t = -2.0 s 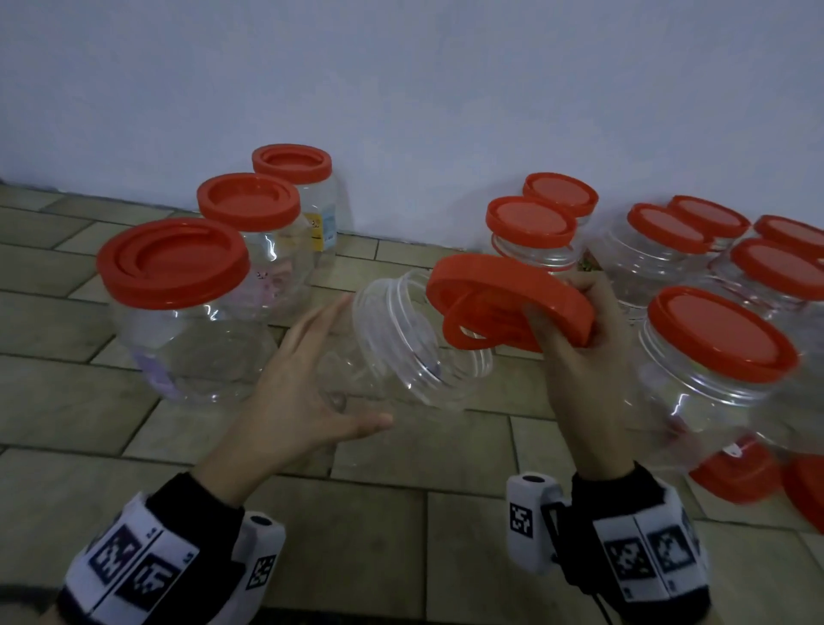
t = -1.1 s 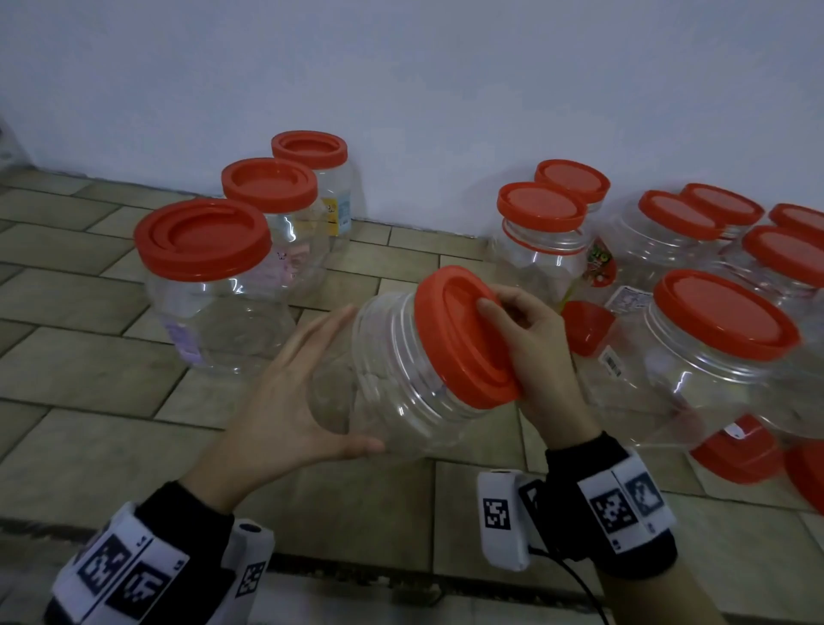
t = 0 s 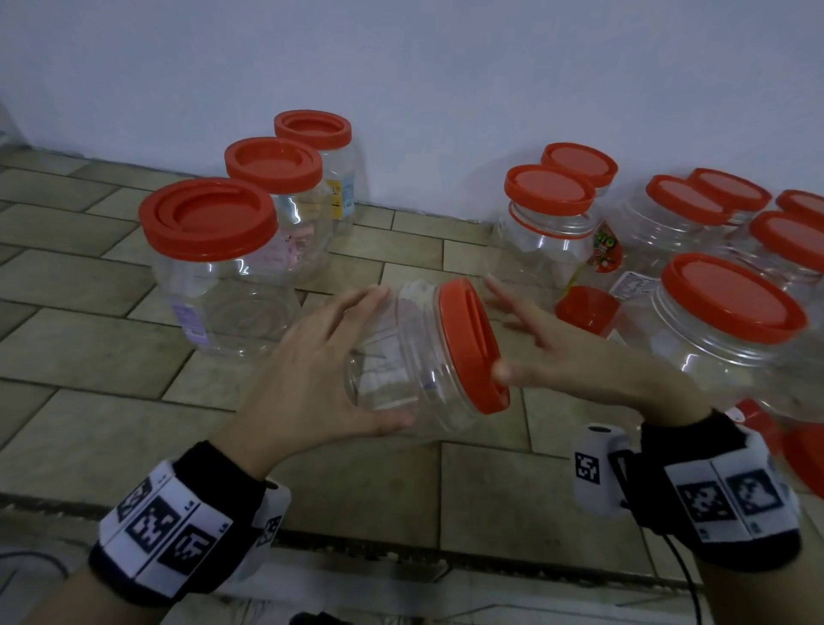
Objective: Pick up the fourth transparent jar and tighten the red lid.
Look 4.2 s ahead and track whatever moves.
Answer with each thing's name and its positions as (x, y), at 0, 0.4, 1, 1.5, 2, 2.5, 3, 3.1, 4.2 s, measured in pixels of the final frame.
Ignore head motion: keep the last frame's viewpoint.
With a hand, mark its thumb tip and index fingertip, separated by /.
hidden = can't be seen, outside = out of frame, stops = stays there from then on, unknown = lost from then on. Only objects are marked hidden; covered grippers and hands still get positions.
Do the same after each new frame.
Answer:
clear plastic jar with small label: (402, 361) (399, 364) (405, 367) (421, 363) (427, 334) (434, 312) (434, 320) (430, 319) (399, 292)
red lid with handle: (472, 345) (471, 350) (480, 362) (499, 362) (505, 331) (507, 304) (508, 314) (505, 310) (465, 246)
left hand: (416, 422)/(388, 286) (414, 429)/(389, 287) (415, 433)/(397, 295) (430, 428)/(417, 290) (440, 397)/(424, 262) (454, 372)/(424, 248) (457, 376)/(427, 257) (451, 375)/(421, 254) (413, 335)/(363, 220)
right hand: (498, 378)/(478, 265) (481, 364)/(465, 283) (492, 429)/(474, 271) (493, 430)/(490, 282) (496, 378)/(501, 261) (479, 329)/(502, 251) (500, 276)/(502, 273) (535, 273)/(514, 261) (539, 247)/(511, 221)

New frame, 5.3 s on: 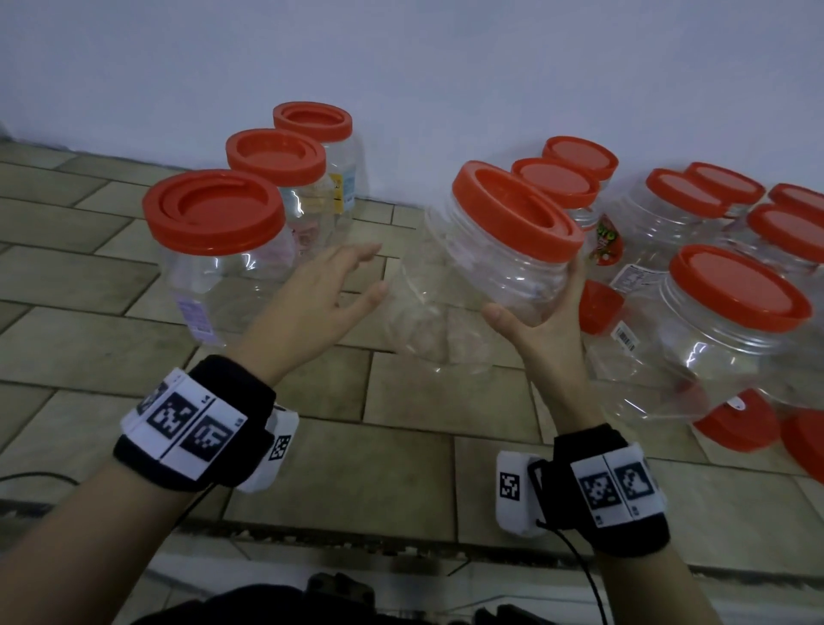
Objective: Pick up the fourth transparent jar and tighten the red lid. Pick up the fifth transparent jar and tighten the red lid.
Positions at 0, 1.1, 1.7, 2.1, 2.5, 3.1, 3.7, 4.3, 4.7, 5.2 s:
clear plastic jar with small label: (474, 290) (420, 205) (409, 208) stops
red lid with handle: (518, 210) (427, 144) (413, 149) stops
clear jar with green label and red neck ring: (579, 225) (579, 225) (579, 225) (579, 225) (579, 225) (545, 237) (544, 236) (509, 286) (485, 319) (470, 326)
red lid with handle: (558, 180) (558, 180) (558, 180) (558, 180) (546, 180) (550, 183) (583, 153) (541, 260) (505, 287) (518, 298)
left hand: (388, 283)/(381, 246) (367, 313)/(370, 319) (370, 313)/(373, 319) (385, 320)/(383, 324) (456, 295)/(457, 280) (551, 272)/(498, 208) (536, 261)/(479, 202) (473, 336)/(442, 228) (456, 376)/(425, 247) (458, 378)/(426, 242)
right hand: (484, 300)/(565, 231) (403, 202)/(471, 162) (393, 206)/(460, 167) (437, 198)/(464, 145) (528, 205)/(545, 173) (537, 204)/(552, 188) (619, 161)/(647, 131) (586, 255)/(586, 236) (545, 290)/(546, 264) (506, 357)/(523, 226)

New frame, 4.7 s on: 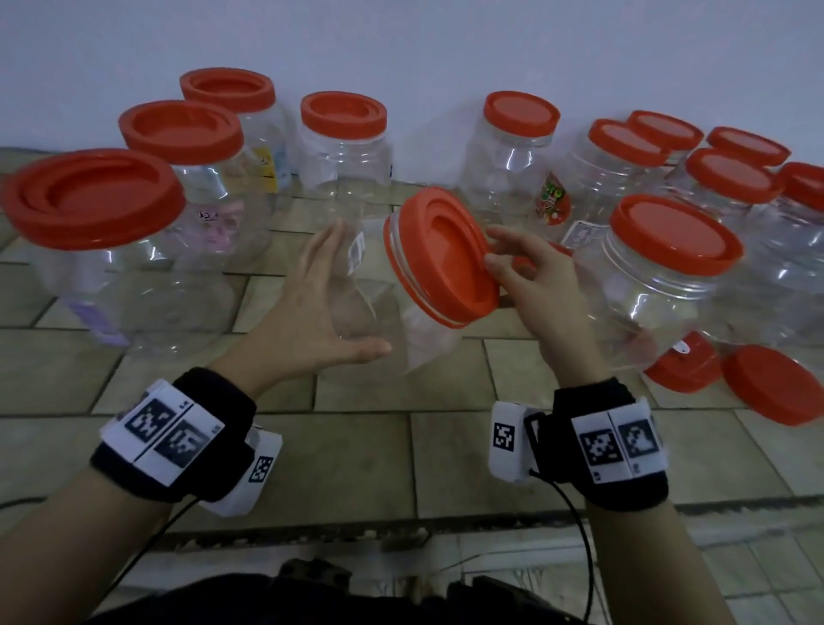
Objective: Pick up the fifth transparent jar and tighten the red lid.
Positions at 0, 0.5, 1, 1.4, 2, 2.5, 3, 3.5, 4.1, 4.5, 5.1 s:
clear jar with green label and red neck ring: (386, 294) (375, 301) (373, 305) (380, 288) (384, 300) (392, 307) (394, 305) (397, 311) (372, 316) (377, 323) (377, 325)
red lid with handle: (447, 255) (453, 265) (467, 282) (475, 265) (467, 281) (470, 291) (467, 287) (466, 283) (460, 307) (473, 302) (462, 294)
left hand: (394, 354)/(352, 220) (397, 356)/(354, 215) (386, 361)/(364, 216) (394, 346)/(368, 199) (399, 359)/(370, 231) (406, 378)/(376, 226) (401, 362)/(391, 220) (410, 373)/(368, 227) (378, 373)/(380, 233) (377, 371)/(385, 237) (387, 374)/(373, 229)
right hand: (487, 255)/(486, 227) (441, 330)/(454, 187) (478, 364)/(450, 201) (482, 355)/(460, 174) (467, 363)/(453, 195) (460, 365)/(449, 213) (454, 359)/(445, 215) (428, 296)/(458, 212) (449, 379)/(432, 234) (469, 381)/(444, 221) (458, 362)/(457, 216)

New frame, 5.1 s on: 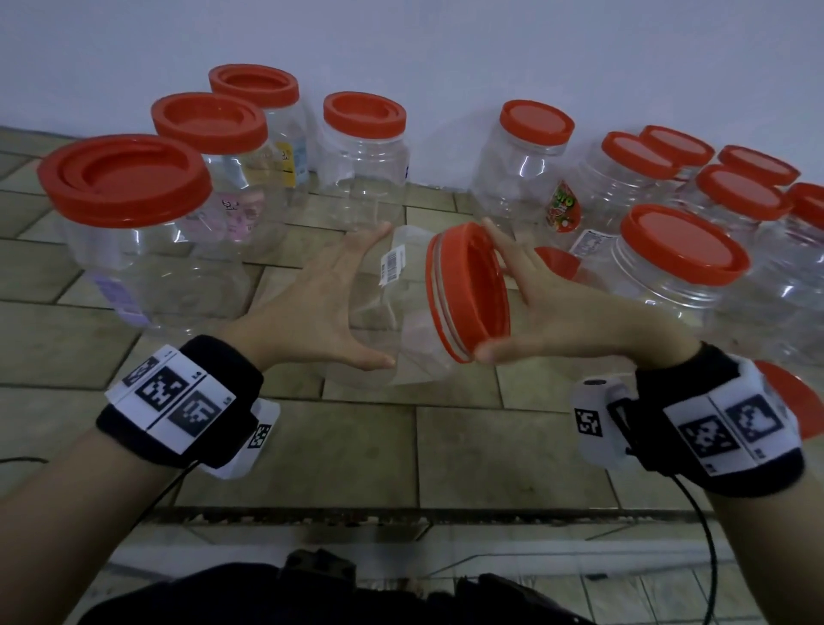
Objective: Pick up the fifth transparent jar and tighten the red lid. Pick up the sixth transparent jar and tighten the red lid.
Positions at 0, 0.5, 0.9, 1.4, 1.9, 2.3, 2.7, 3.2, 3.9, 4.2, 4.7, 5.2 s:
clear jar with green label and red neck ring: (399, 305) (398, 309) (391, 307) (390, 303) (382, 300) (376, 305) (373, 314) (348, 311) (374, 260) (363, 231) (354, 214) (356, 214)
red lid with handle: (475, 289) (471, 298) (465, 292) (463, 285) (448, 265) (400, 214) (395, 229) (358, 223) (378, 184) (368, 157) (359, 140) (361, 141)
left hand: (399, 361)/(391, 222) (399, 368)/(391, 222) (397, 369)/(384, 222) (397, 366)/(382, 220) (391, 351)/(363, 213) (367, 311)/(323, 215) (372, 326)/(333, 220) (345, 324)/(333, 225) (313, 324)/(318, 290) (316, 326)/(321, 303) (315, 331)/(321, 308) (429, 334)/(441, 307)
right hand: (470, 352)/(473, 215) (482, 362)/(458, 211) (460, 360)/(451, 204) (439, 336)/(444, 204) (428, 278)/(451, 193) (425, 277)/(466, 211) (422, 274)/(432, 233) (386, 262)/(400, 229) (389, 221)/(403, 197) (377, 190)/(391, 167) (378, 177)/(384, 146) (487, 267)/(492, 233)

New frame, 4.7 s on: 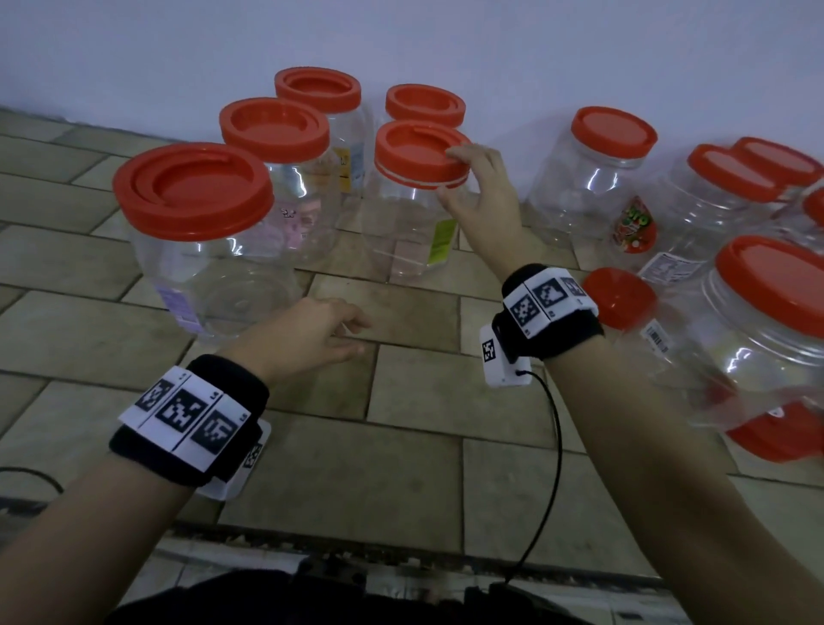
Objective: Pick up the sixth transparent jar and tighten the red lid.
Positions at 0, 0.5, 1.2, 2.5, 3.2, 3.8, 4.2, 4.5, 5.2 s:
clear jar with green label and red neck ring: (409, 225) (444, 229) stops
clear jar with yellow label and barcode: (734, 361) (734, 361) (743, 366) (619, 346) (584, 408) (568, 397) (566, 399) (572, 402) (566, 397)
red lid with handle: (779, 283) (779, 283) (759, 277) (665, 342) (634, 334) (645, 354) (642, 358) (653, 371) (651, 364)
left hand: (364, 350)/(371, 325) (488, 368)/(501, 339) (752, 379)/(695, 283) (637, 427)/(621, 273) (599, 428)/(582, 280) (638, 444)/(618, 277) (630, 464)/(615, 277) (643, 477)/(625, 286) (646, 469)/(626, 281)
right hand: (440, 192)/(448, 158) (561, 303)/(570, 265) (807, 349)/outside (749, 311)/(751, 281) (740, 388)/(669, 278) (726, 462)/(688, 281) (712, 402)/(655, 287) (688, 419)/(638, 284) (702, 438)/(654, 279)

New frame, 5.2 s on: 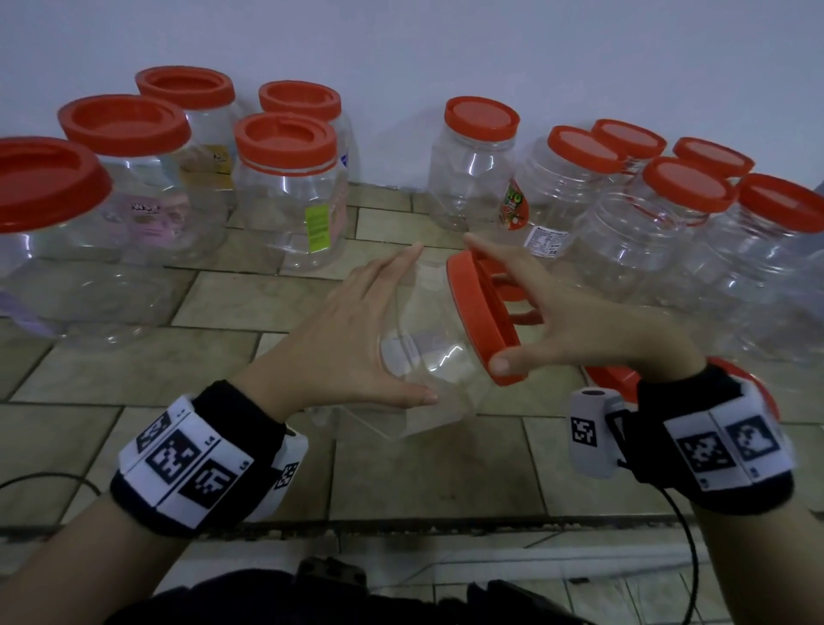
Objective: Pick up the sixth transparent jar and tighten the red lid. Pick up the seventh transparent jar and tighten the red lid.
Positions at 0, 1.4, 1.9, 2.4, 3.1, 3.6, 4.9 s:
clear jar with yellow label and barcode: (406, 354) (372, 341) (300, 313) (273, 288) (254, 272) stops
red lid with handle: (485, 317) (423, 280) (316, 238) (245, 206) (243, 195) (243, 195) hidden
clear plastic jar without lid: (618, 250) (618, 250) (618, 250) (618, 250) (618, 250) (618, 250) (601, 254)
red lid with white sticker: (614, 380) (614, 380) (614, 380) (614, 380) (614, 380) (614, 380) (668, 369)
left hand: (445, 402)/(431, 237) (394, 375)/(345, 223) (244, 360)/(225, 262) (195, 331)/(193, 296) (321, 330)/(324, 322) (542, 303)/(530, 276) (599, 299)/(568, 213)
right hand: (482, 365)/(458, 234) (393, 303)/(389, 199) (264, 264)/(284, 166) (177, 219)/(196, 156) (336, 236)/(337, 204) (601, 306)/(599, 278) (662, 404)/(633, 322)

